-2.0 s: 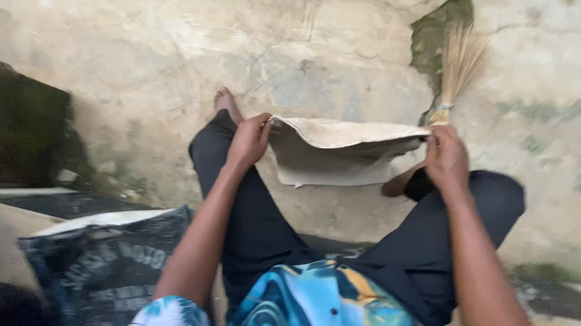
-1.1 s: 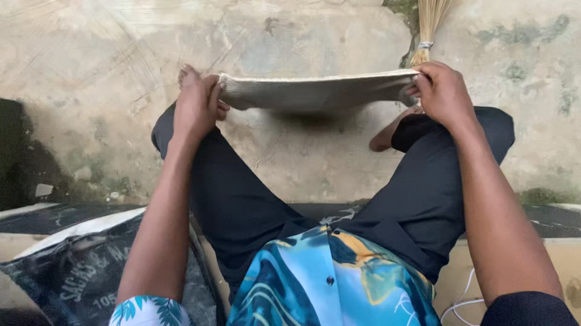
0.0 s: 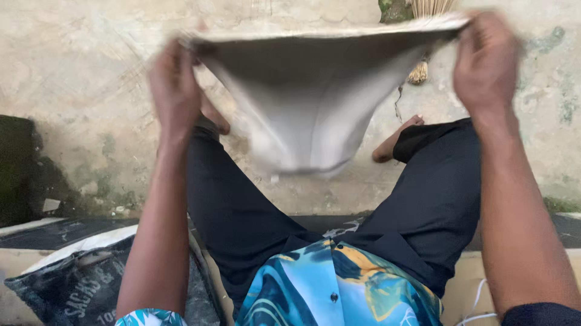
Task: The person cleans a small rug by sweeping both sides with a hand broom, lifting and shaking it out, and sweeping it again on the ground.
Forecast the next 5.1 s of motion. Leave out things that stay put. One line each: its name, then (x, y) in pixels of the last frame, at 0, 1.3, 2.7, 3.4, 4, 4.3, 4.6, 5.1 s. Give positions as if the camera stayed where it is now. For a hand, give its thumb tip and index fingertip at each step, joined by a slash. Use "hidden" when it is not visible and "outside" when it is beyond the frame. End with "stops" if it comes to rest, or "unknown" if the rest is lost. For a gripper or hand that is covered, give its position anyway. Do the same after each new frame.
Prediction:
small cream rug: (318, 91) (313, 139) (319, 153) (326, 153) (324, 135) (331, 126) (325, 81) (327, 60)
left hand: (195, 51)/(205, 48) (227, 114)/(226, 114) (240, 123)/(241, 118) (250, 129)/(251, 124) (246, 136)/(242, 138) (241, 83)/(237, 91) (226, 40)/(227, 41) (240, 106)/(241, 101)
right hand: (463, 39)/(451, 37) (416, 108)/(410, 107) (419, 117)/(415, 112) (422, 122)/(421, 117) (412, 136)/(414, 137) (425, 82)/(424, 84) (431, 35)/(429, 30) (408, 82)/(404, 83)

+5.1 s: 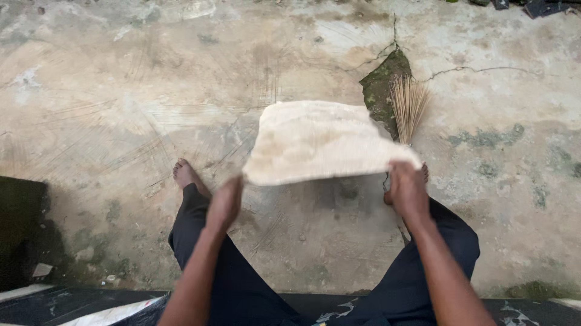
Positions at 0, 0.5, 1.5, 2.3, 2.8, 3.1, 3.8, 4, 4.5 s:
small cream rug: (322, 147) (311, 176) stops
straw hand broom: (408, 116) (408, 116) (408, 116) (408, 116) (396, 116) (396, 113) (367, 113) (336, 127) (287, 163)
left hand: (240, 188)/(242, 182) (288, 258)/(288, 248) (291, 222)/(294, 217) (295, 204)/(299, 203) (291, 216)/(293, 219) (296, 204)/(299, 205) (252, 159)/(245, 147) (257, 154)/(247, 141) (270, 149)/(262, 136)
right hand: (394, 175)/(391, 175) (353, 249)/(353, 248) (351, 235)/(347, 233) (404, 174)/(404, 168) (385, 162)/(405, 155) (389, 153)/(405, 152) (387, 180)/(400, 169) (356, 180)/(366, 172) (330, 202)/(321, 179)

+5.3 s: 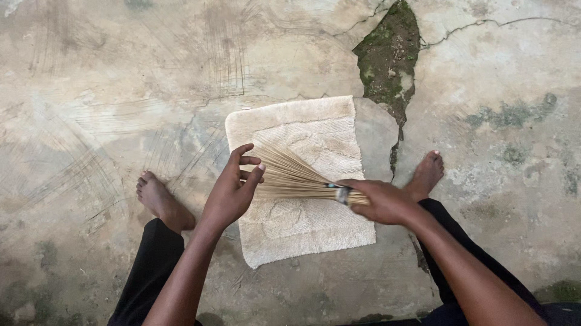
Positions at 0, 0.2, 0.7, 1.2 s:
straw hand broom: (300, 181) (364, 144) (315, 154) (331, 127)
right hand: (355, 203)/(343, 181) (394, 193)/(393, 162) (364, 183)/(356, 164) (380, 168)/(379, 146)

